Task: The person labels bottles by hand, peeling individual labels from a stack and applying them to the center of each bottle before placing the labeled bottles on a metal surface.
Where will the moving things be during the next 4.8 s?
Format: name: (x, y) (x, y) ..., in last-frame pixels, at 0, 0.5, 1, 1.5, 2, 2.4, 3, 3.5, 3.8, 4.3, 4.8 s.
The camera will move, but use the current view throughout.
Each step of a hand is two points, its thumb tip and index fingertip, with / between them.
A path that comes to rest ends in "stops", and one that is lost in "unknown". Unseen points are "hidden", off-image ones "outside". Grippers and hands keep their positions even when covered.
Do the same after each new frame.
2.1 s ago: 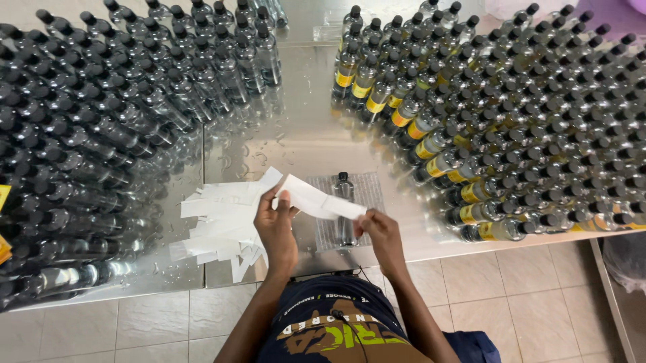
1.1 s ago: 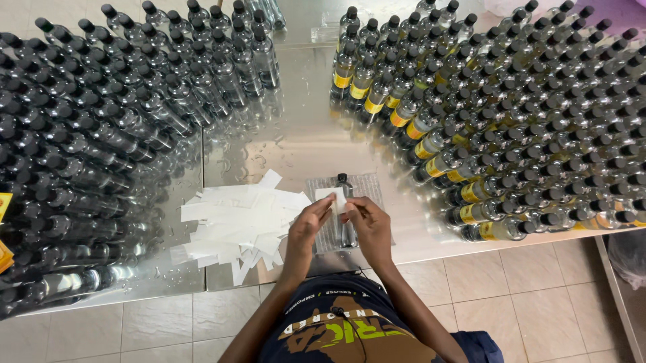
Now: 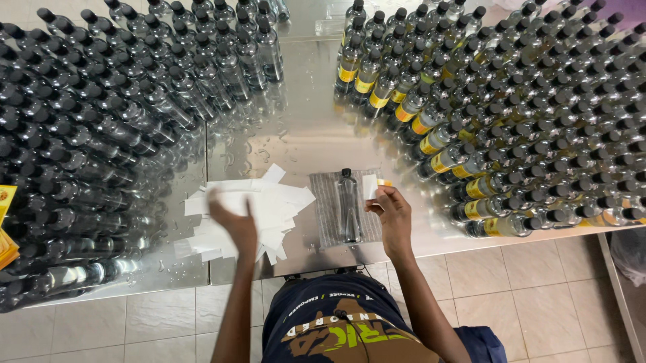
yellow bottle label: (373, 187) (355, 207) (343, 192) (351, 217) (348, 208) stops
left hand: (248, 200)/(214, 195) (354, 207)/(349, 197) (339, 198)/(333, 196) (346, 220)/(340, 226) (346, 209)/(333, 211) (346, 207)/(335, 209) stops
right hand: (380, 197)/(374, 195) (362, 197)/(358, 193) (395, 215)/(397, 208) (362, 222)/(365, 228) (356, 211)/(363, 210) (356, 209)/(363, 211) (355, 206)/(361, 206) stops

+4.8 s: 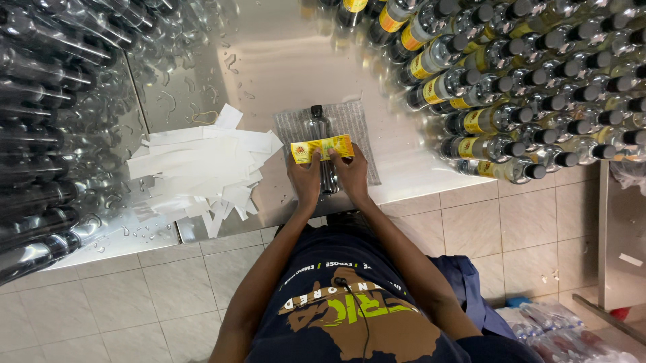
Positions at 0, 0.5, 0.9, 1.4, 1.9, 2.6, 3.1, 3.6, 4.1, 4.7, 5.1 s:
clear plastic bottle with black cap: (322, 149) (322, 149) (322, 148) (314, 150) (260, 198) (293, 215) (290, 218) (279, 203) (289, 185) (272, 186) (265, 190)
yellow bottle label: (322, 149) (323, 149) (328, 149) (319, 155) (251, 221) (300, 275) (287, 289) (289, 250) (291, 215) (278, 205) (271, 214)
left hand: (321, 152)/(312, 157) (326, 156)/(303, 146) (336, 179)/(312, 161) (313, 204)/(305, 172) (209, 144)/(220, 112) (278, 151)/(292, 140) (273, 150)/(280, 141) (263, 143)/(269, 137) (215, 129)/(243, 110) (237, 128)/(272, 128) (242, 144)/(260, 131)
right hand: (329, 152)/(337, 150) (329, 154)/(339, 152) (332, 169)/(353, 155) (322, 191)/(331, 169) (297, 220)/(280, 209) (324, 173)/(280, 124) (292, 211)/(285, 126) (257, 213)/(279, 127) (318, 207)/(312, 179) (312, 219)/(286, 209) (289, 228)/(298, 188)

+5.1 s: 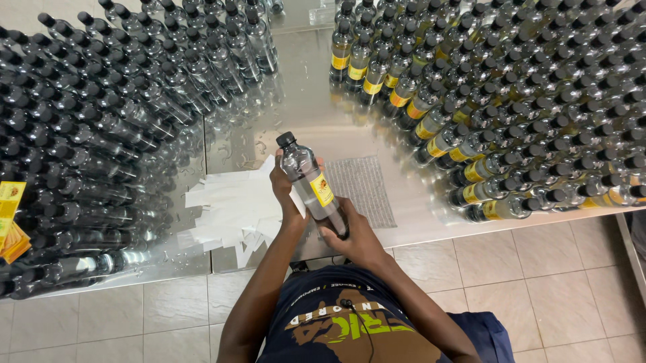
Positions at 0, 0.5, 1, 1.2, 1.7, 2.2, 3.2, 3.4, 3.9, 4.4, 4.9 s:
clear plastic bottle with black cap: (312, 186) (312, 191) (316, 196) (317, 197) (327, 190) (397, 179) (434, 174) (452, 162) stops
yellow bottle label: (320, 190) (314, 195) (320, 204) (320, 204) (330, 195) (393, 185) (437, 168) (444, 166) stops
clear plastic bottle with black cap: hidden hidden hidden hidden hidden hidden hidden hidden (141, 109) (120, 127) (243, 164)
left hand: (292, 165)/(305, 160) (284, 162)/(311, 166) (281, 159)/(303, 168) (280, 163)/(308, 163) (305, 179)/(306, 158) (349, 227)/(341, 196) (258, 227)/(254, 213) (199, 236)/(194, 222) outside outside outside
right hand: (322, 236)/(330, 207) (322, 236)/(329, 201) (329, 237)/(324, 205) (326, 238)/(324, 219) (333, 231)/(331, 205) (374, 213)/(382, 193) (414, 176)/(456, 185) (353, 197)/(359, 180) (198, 172)/(186, 152) (90, 122)/(101, 106) (261, 142)/(265, 140)

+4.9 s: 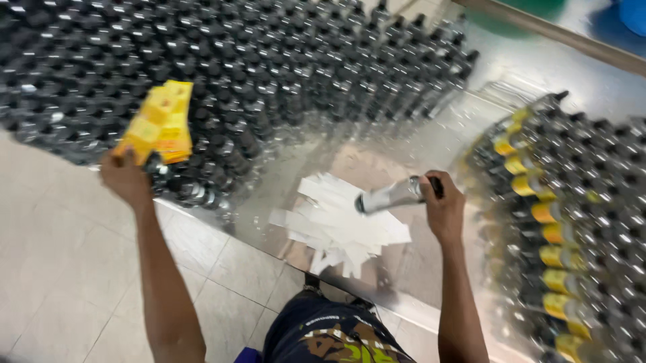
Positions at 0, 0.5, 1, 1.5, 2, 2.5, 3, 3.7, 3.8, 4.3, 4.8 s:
clear plastic bottle with black cap: (397, 195) (433, 262) (439, 254) stops
yellow bottle label: (144, 126) (339, 197) (429, 245) (486, 273) (475, 271) (474, 285) (471, 288) (481, 291) (484, 293) (481, 294) (474, 293)
white label backing strip: hidden hidden hidden (484, 272) (471, 267) (472, 284) (468, 288) (478, 290) (481, 292) (478, 292) (470, 292)
left hand: (125, 142)/(121, 145) (313, 221)/(315, 217) (405, 260)/(403, 244) (498, 313)/(480, 271) (465, 281)/(459, 271) (463, 279)/(462, 274) (453, 267)/(453, 253) (466, 289)/(466, 285) (469, 290)/(466, 283) (468, 286)/(464, 281) (461, 280)/(459, 276)
right hand: (424, 186)/(426, 184) (441, 231)/(437, 235) (488, 243)/(454, 238) (469, 282)/(483, 267) (463, 286)/(487, 273) (460, 291)/(478, 277) (480, 291)/(489, 275) (457, 297)/(480, 278) (459, 294)/(482, 276) (459, 294)/(481, 273) (460, 294)/(468, 280)

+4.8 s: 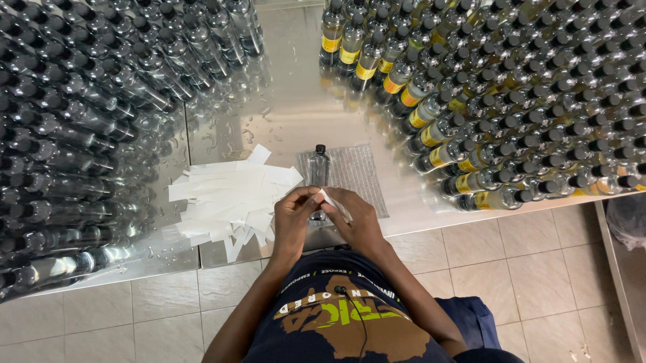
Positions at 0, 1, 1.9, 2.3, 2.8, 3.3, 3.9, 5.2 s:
yellow bottle label: (334, 205) (326, 201) (331, 196) (342, 200) (331, 199) (332, 204) (331, 199) (323, 221)
white label backing strip: (334, 205) hidden hidden (341, 198) (330, 198) (331, 204) (329, 199) (316, 212)
left hand: (321, 199)/(323, 196) (321, 201)/(325, 199) (334, 209)/(335, 204) (329, 202)/(332, 202) (315, 198)/(316, 194) (327, 198)/(322, 185) (341, 215)/(330, 187) (309, 204)/(314, 201)
right hand: (322, 213)/(325, 197) (327, 208)/(323, 196) (341, 204)/(338, 201) (354, 204)/(347, 209) (375, 200)/(367, 201) (344, 209)/(339, 205) (341, 203)/(334, 195) (327, 212)/(321, 205)

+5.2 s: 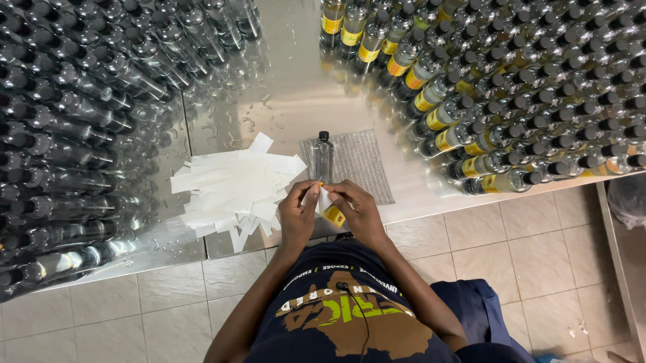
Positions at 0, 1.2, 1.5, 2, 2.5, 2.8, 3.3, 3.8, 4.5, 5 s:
yellow bottle label: (331, 209) (299, 152) (258, 191) (281, 198) (327, 203) (329, 184) (329, 176) stops
left hand: (316, 192)/(321, 189) (156, 206)/(118, 205) (241, 194)/(259, 186) (269, 195)/(270, 191) (314, 203)/(313, 204) (318, 184)/(313, 190) (320, 173)/(315, 180) stops
right hand: (334, 200)/(328, 193) (309, 194)/(301, 185) (261, 226)/(251, 226) (327, 221)/(336, 198) (337, 207)/(341, 209) (337, 186)/(341, 187) (331, 176)/(338, 179) (329, 172)/(334, 177) stops

